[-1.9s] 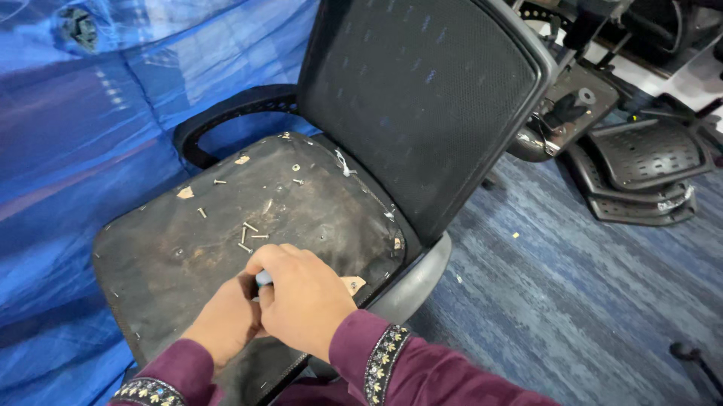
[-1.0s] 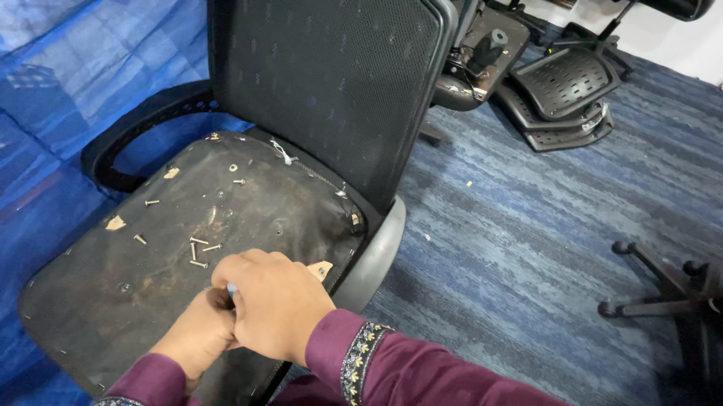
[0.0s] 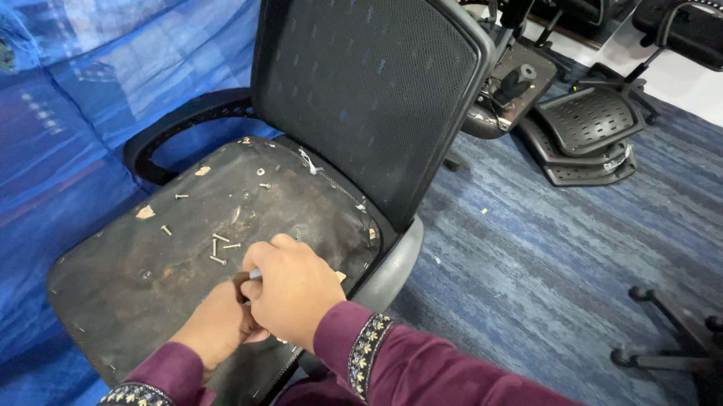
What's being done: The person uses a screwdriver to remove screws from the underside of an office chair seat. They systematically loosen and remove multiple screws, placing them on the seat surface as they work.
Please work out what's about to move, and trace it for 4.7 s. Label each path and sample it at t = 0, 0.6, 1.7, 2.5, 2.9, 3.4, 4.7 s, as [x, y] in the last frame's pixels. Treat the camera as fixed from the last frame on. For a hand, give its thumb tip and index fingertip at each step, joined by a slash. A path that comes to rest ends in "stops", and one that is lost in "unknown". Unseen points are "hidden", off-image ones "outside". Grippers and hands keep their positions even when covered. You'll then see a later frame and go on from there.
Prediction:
screwdriver with blue-grey handle: [253, 276] [266, 276] hidden hidden hidden hidden [214, 281]
left hand: [275, 307]/[278, 293] [292, 303]/[282, 280] [278, 339]/[271, 335] [254, 313]/[252, 299] [255, 315]/[250, 291] [249, 302]/[244, 288] [249, 302]/[242, 291]
right hand: [252, 285]/[251, 273] [271, 296]/[269, 275] [238, 311]/[275, 297] [211, 291]/[236, 276] [198, 305]/[213, 282] [201, 307]/[210, 281] [204, 296]/[201, 285]

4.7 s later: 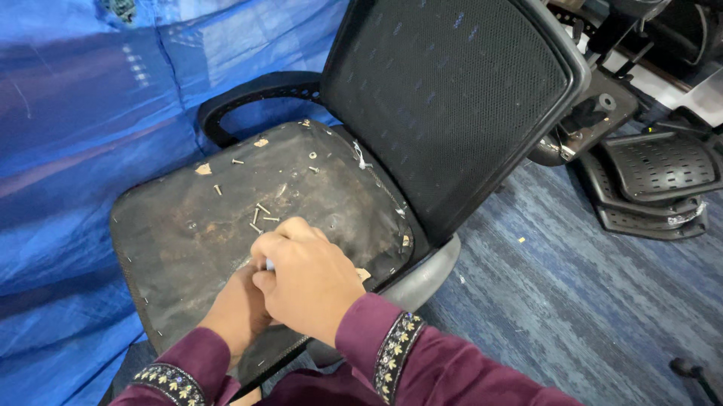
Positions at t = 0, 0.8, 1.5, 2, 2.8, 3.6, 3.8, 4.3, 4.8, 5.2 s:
left hand: [293, 291]/[287, 278] [282, 281]/[285, 270] [284, 301]/[291, 274] [283, 291]/[286, 261] [282, 294]/[288, 261] [286, 294]/[293, 269] [291, 290]/[289, 275] [294, 288]/[289, 275] [286, 295]/[290, 275] [292, 286]/[292, 279]
right hand: [265, 280]/[264, 268] [260, 268]/[250, 264] [265, 269]/[247, 272] [260, 274]/[243, 271] [270, 280]/[247, 270] [262, 268]/[261, 258] [268, 273]/[251, 264] [265, 271]/[254, 262] [263, 276]/[262, 267] [268, 279]/[254, 273]

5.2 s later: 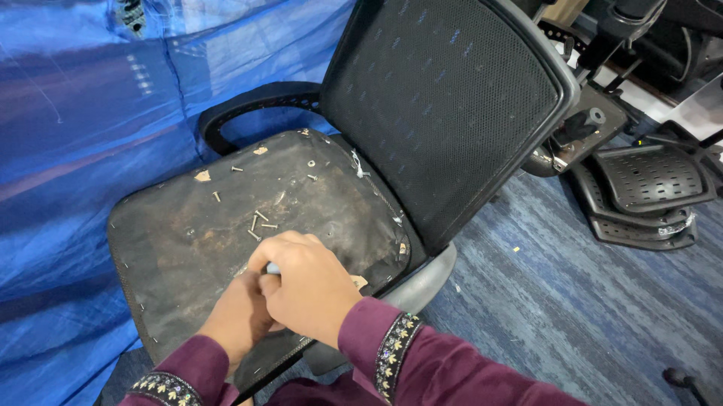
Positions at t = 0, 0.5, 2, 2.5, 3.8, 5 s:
left hand: [292, 288]/[291, 281] [291, 300]/[292, 270] [293, 295]/[295, 274] [295, 298]/[292, 279] [286, 304]/[288, 287] [292, 293]/[291, 279]
right hand: [270, 280]/[257, 274] [274, 272]/[265, 262] [267, 274]/[273, 258] [274, 274]/[272, 262] [262, 276]/[258, 268] [264, 272]/[265, 257]

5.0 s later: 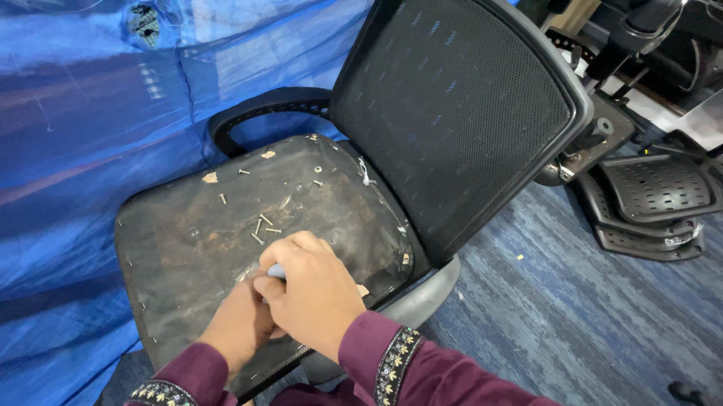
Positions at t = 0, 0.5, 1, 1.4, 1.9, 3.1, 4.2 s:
right hand: [267, 283]/[269, 267] [270, 277]/[270, 267] [269, 282]/[260, 275] [265, 281]/[263, 268] [273, 291]/[255, 281] [275, 276]/[268, 267] [259, 282]/[259, 269]

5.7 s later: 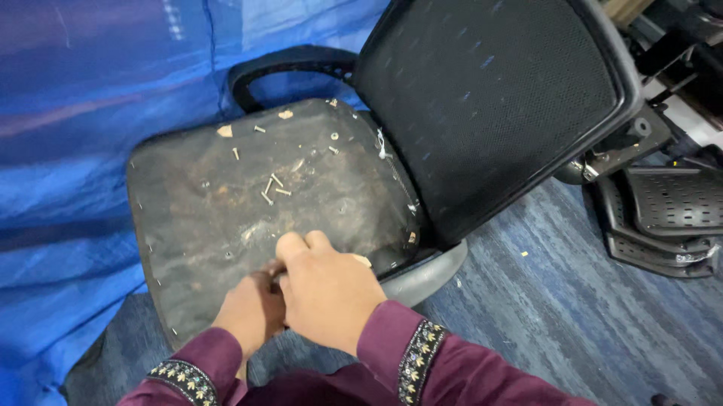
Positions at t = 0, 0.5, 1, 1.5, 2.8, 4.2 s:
left hand: [286, 289]/[286, 276] [299, 294]/[292, 291] [303, 298]/[297, 296] [300, 280]/[297, 277] [300, 309]/[302, 289] [308, 296]/[308, 285]
right hand: [284, 283]/[290, 263] [286, 283]/[290, 266] [285, 284]/[288, 268] [284, 274]/[287, 259] [279, 279]/[278, 268] [284, 307]/[291, 271]

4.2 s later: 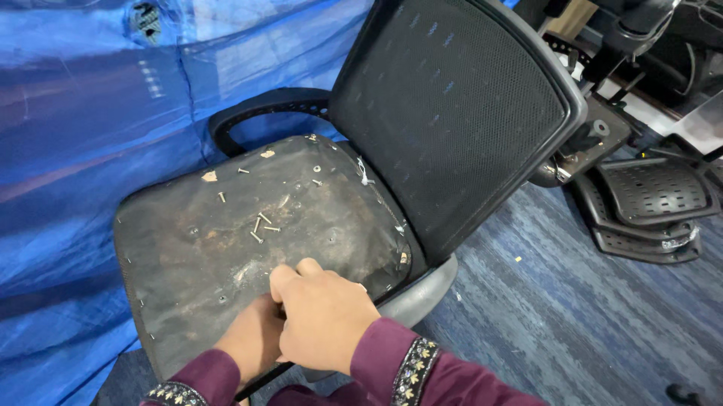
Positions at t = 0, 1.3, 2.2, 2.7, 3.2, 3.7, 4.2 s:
left hand: [303, 324]/[302, 313] [301, 324]/[302, 308] [301, 326]/[298, 314] [301, 328]/[296, 324] [297, 335]/[293, 326] [291, 334]/[294, 322] [274, 331]/[267, 315]
right hand: [279, 336]/[283, 299] [286, 317]/[295, 290] [270, 308]/[296, 290] [275, 305]/[302, 291] [277, 309]/[295, 290] [281, 317]/[281, 291] [265, 321]/[277, 298]

